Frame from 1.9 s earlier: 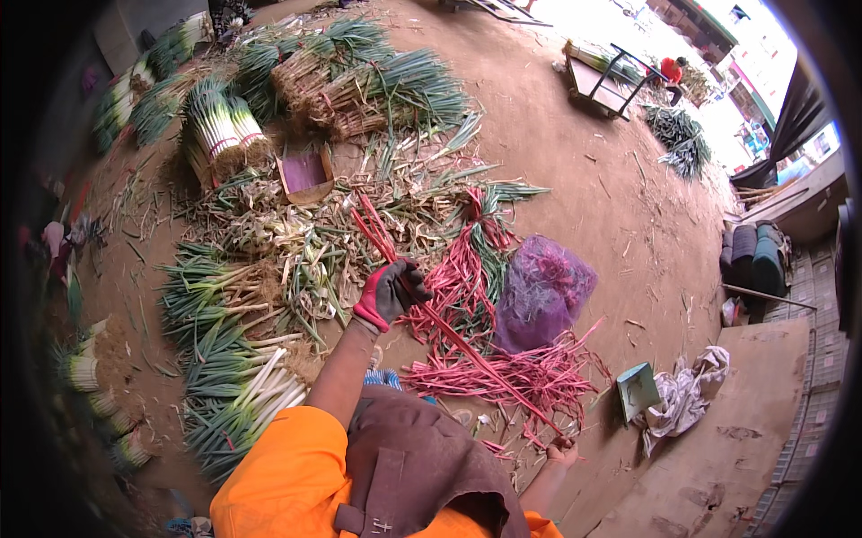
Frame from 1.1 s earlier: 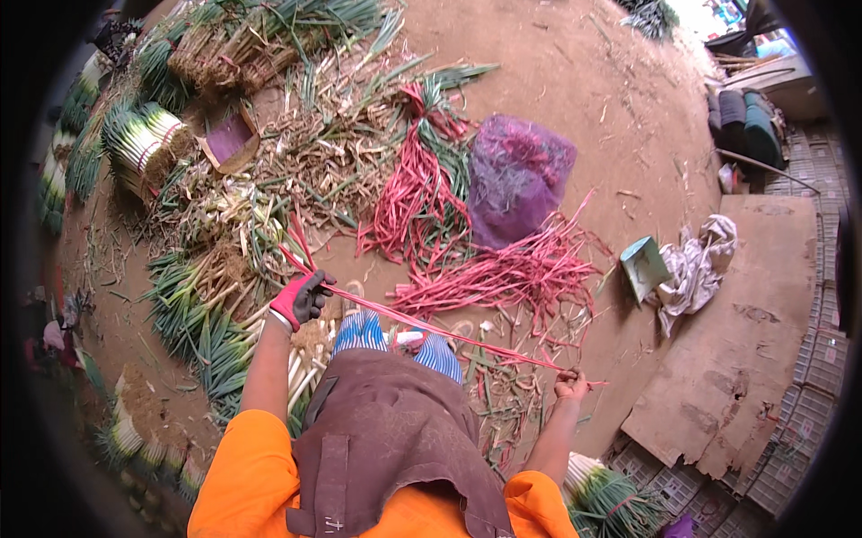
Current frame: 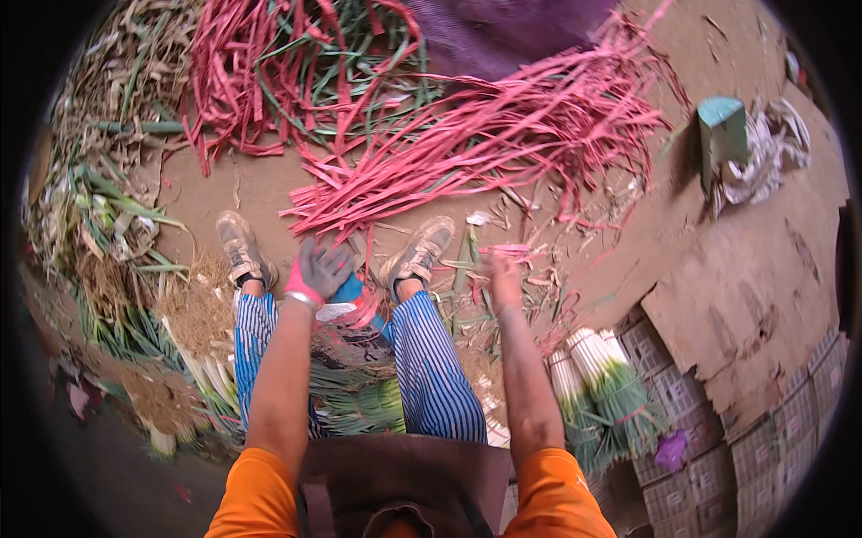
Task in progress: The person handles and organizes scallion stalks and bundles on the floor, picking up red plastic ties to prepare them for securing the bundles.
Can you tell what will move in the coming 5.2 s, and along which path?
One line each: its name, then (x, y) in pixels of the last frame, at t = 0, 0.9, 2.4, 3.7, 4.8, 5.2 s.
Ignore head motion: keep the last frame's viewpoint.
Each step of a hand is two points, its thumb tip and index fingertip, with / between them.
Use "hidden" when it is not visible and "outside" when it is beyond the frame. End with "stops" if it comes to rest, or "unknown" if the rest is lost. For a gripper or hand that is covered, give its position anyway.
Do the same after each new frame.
low stool with colorful wrapped seat: (353, 339) (353, 339) (473, 352) (591, 343) hidden hidden
left hand: (309, 239)/(327, 245) (225, 386)/(222, 377) (567, 320)/(556, 312) (620, 338)/(605, 325) (590, 344)/(583, 352) (586, 335)/(580, 344)
right hand: (495, 254)/(489, 250) (429, 365)/(429, 359) (405, 363)/(412, 341) (460, 307)/(467, 301) (559, 358)/(565, 350) (549, 350)/(548, 343)

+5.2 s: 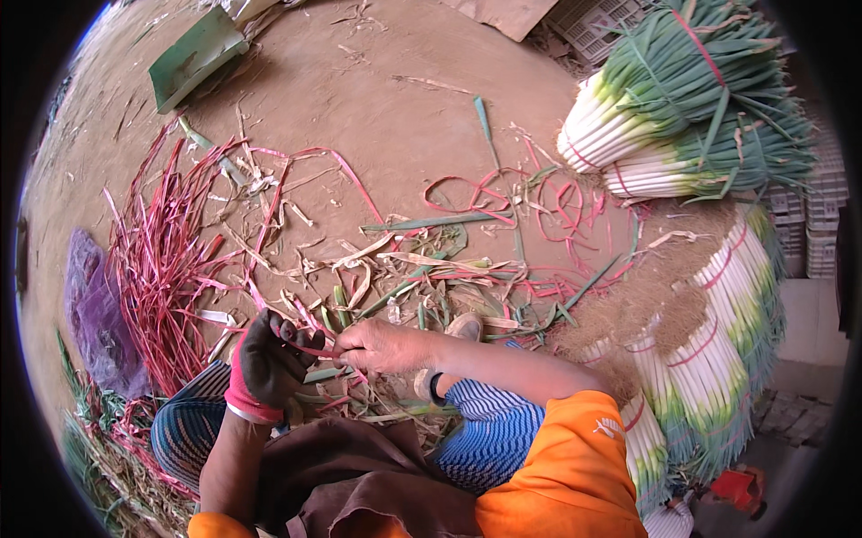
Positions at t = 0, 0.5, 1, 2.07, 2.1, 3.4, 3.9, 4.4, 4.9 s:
red plastic tie: (310, 350) (246, 330) (260, 340) (251, 356) (250, 359) (258, 249) (280, 252) (196, 352) (210, 328)
red plastic tie: hidden hidden hidden (450, 154) (438, 142) (344, 239) (349, 237) (217, 301) (215, 321)
left hand: (265, 310)/(276, 327) (230, 306)/(243, 322) (246, 316)/(276, 322) (251, 335)/(272, 342) (247, 334)/(270, 340) (108, 285)/(124, 284) (100, 306)/(114, 312) (158, 298)/(185, 294) (230, 322)/(242, 291)
right hand: (344, 359)/(340, 355) (454, 277)/(453, 269) (449, 243)/(453, 242) (451, 112)/(446, 121) (454, 88)/(446, 98) (511, 176)/(510, 179) (528, 172)/(526, 171) (263, 294)/(259, 287) (208, 334)/(207, 316)

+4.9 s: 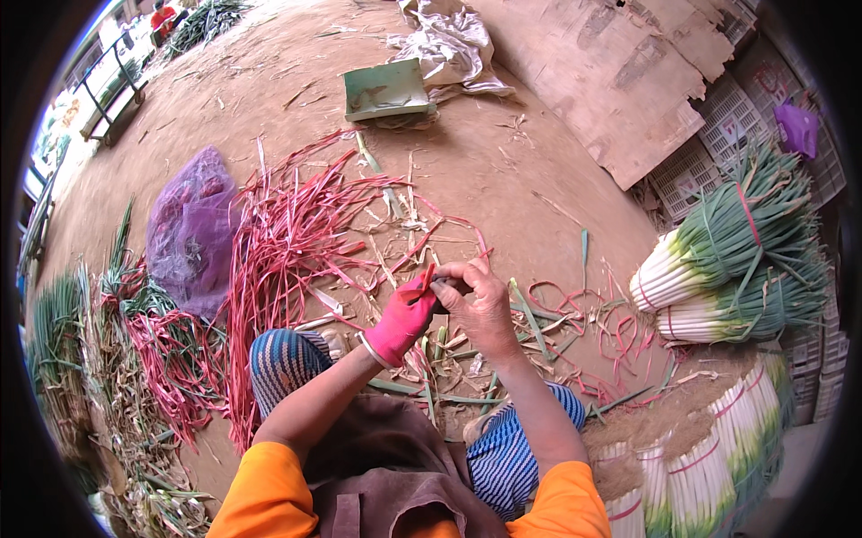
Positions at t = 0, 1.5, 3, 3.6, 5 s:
red plastic tie: (426, 285) (444, 300) (281, 201) (317, 219) (391, 279)
red plastic tie: (434, 282) (455, 309) (287, 199) (322, 217) (394, 283)
left hand: (441, 290)/(450, 278) (413, 265)/(420, 280) (281, 209)/(288, 209) (309, 220)/(315, 209) (390, 260)/(382, 252)
right hand: (439, 285)/(443, 275) (459, 305)/(451, 304) (426, 352)/(428, 357) (439, 352)/(440, 357) (560, 337)/(563, 333)

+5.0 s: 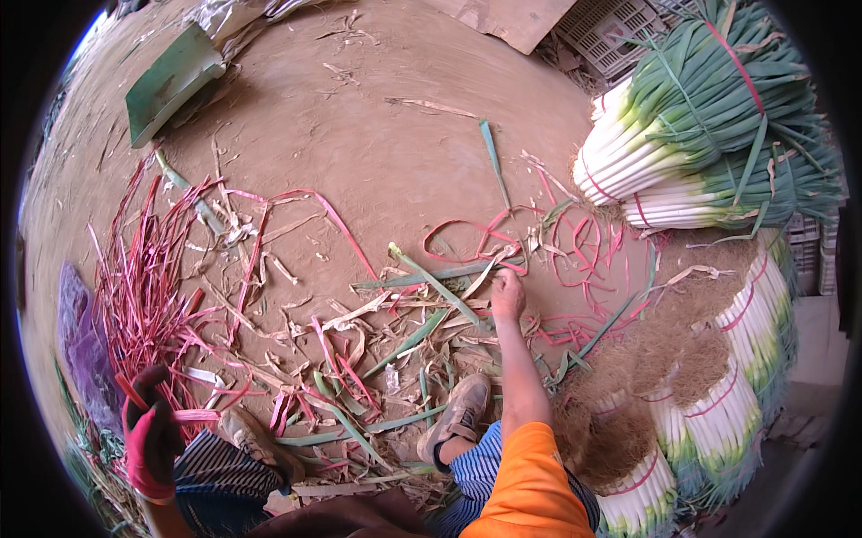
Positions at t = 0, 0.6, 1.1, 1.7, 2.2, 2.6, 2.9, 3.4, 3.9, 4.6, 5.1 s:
red plastic tie: (182, 412) (191, 423) (189, 450) (215, 502) (184, 500) (181, 484) (188, 505) (167, 471) (242, 435) (251, 404) (251, 419)
red plastic tie: (189, 414) (198, 427) (198, 454) (229, 510) (195, 506) (191, 490) (199, 510) (177, 474) (250, 436) (260, 408) (261, 417)
red plastic tie: (469, 243) (455, 243) (351, 213) (133, 335) (217, 396) (216, 360) (156, 485) (156, 465) (248, 444) (264, 407) (272, 424)
left hand: (156, 404)/(160, 373) (179, 408)/(187, 401) (140, 408)/(166, 394) (156, 430)/(193, 443) (130, 446)/(145, 458) (132, 435)/(148, 441) (146, 460)/(167, 472) (86, 424)/(105, 439) (159, 463)/(176, 468) (171, 446)/(170, 422) (136, 443)/(161, 448)
right hand: (499, 282)/(501, 275) (461, 244)/(463, 245) (404, 217)/(404, 216) (206, 342)/(207, 329) (430, 225)/(430, 215) (450, 223)/(464, 191) (193, 460)/(190, 332) (279, 468)/(288, 455) (399, 350)/(398, 339) (390, 339)/(392, 337) (334, 377)/(338, 371)

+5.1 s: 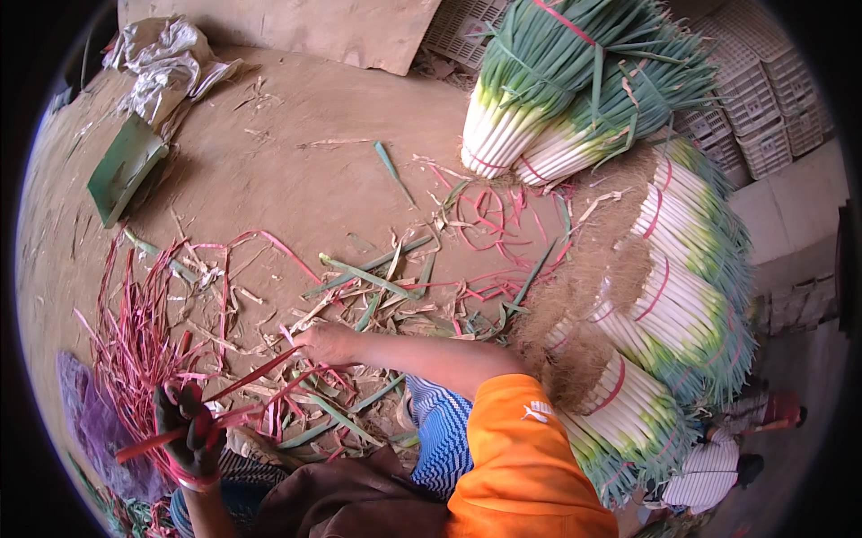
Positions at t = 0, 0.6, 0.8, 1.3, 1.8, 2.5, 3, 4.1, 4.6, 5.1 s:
red plastic tie: (242, 381) (180, 398) (196, 400) (176, 409) (197, 406) (206, 338) (198, 385) (208, 407) (236, 365) (223, 350)
red plastic tie: (249, 378) (188, 393) (201, 397) (184, 403) (202, 406) (213, 343) (203, 386) (213, 408) (242, 373) (234, 355)
red plastic tie: (256, 373) (198, 380) (204, 390) (197, 346) (199, 392) (222, 351) (207, 388) (218, 410) (281, 399) (276, 388)
left hand: (157, 402)/(177, 394) (137, 383)/(148, 382) (138, 388)/(152, 389) (129, 398)/(144, 398) (156, 384)/(167, 379) (156, 394)/(182, 380) (204, 408)/(216, 394) (181, 390)/(242, 385) (264, 417)/(266, 397) (218, 404)/(240, 420)
right hand: (300, 351)/(303, 349) (247, 339)/(251, 353) (229, 355)/(228, 383) (285, 246)/(270, 257) (217, 412)/(203, 396) (217, 339)/(220, 350) (215, 391)/(222, 402) (216, 412)/(227, 425) (223, 314)/(218, 326) (254, 253)/(246, 272)

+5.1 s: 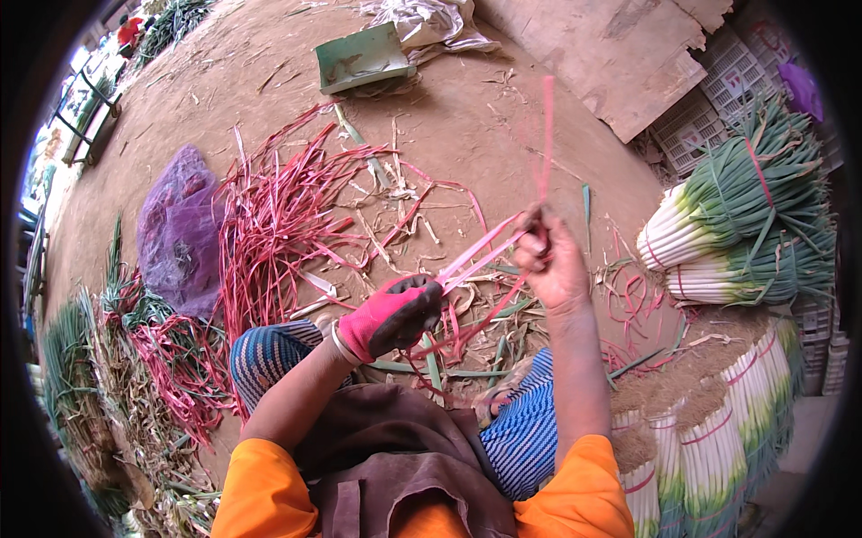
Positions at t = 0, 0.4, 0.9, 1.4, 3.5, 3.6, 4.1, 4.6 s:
red plastic tie: (478, 252) (518, 263) (526, 252) (521, 238) (476, 230) (471, 240) (448, 260) (445, 260)
red plastic tie: (485, 261) (522, 268) (530, 265) (526, 244) (487, 237) (479, 246) (457, 263) (456, 263)
red plastic tie: (501, 304) (528, 297) (537, 292) (515, 271) (401, 317) (398, 317) (397, 319) (386, 263)
left hand: (434, 285)/(432, 310) (439, 313)/(435, 337) (440, 323)/(446, 321) (406, 217)/(422, 190) (348, 229)/(353, 243) (345, 229)/(348, 242) (349, 232)/(357, 245) (376, 245)/(386, 265)
right hand: (553, 209)/(539, 215) (613, 207)/(604, 206) (621, 206)/(608, 214) (544, 228)/(534, 243) (504, 249)/(508, 241) (496, 257)/(498, 246) (478, 275)/(473, 262) (475, 275)/(472, 264)

